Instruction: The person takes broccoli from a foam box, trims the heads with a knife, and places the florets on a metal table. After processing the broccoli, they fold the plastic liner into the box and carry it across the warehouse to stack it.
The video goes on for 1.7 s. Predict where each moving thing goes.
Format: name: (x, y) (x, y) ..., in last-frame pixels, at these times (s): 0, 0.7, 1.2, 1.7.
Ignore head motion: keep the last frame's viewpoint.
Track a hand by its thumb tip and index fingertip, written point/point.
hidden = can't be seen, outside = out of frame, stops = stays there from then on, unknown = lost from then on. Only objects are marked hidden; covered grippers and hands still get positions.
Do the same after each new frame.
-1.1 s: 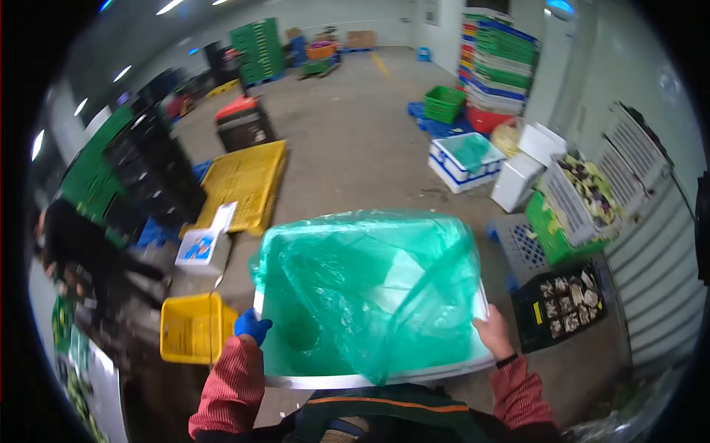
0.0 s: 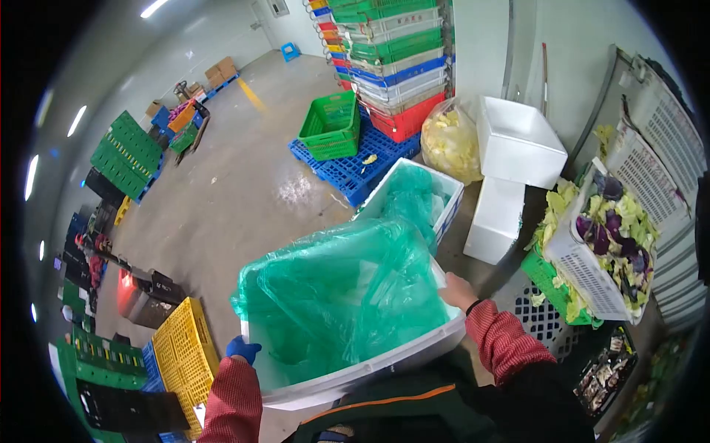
white foam box: (349, 327) (362, 238) (384, 184) (359, 152)
green plastic liner: (342, 293) (370, 215) (411, 168) (411, 166)
left hand: (260, 347)/(249, 342) (296, 193)/(281, 189) (367, 118)/(360, 126) (285, 79)/(278, 89)
right hand: (442, 290)/(447, 284) (417, 256)/(416, 259) (430, 240)/(429, 245) (425, 211)/(423, 218)

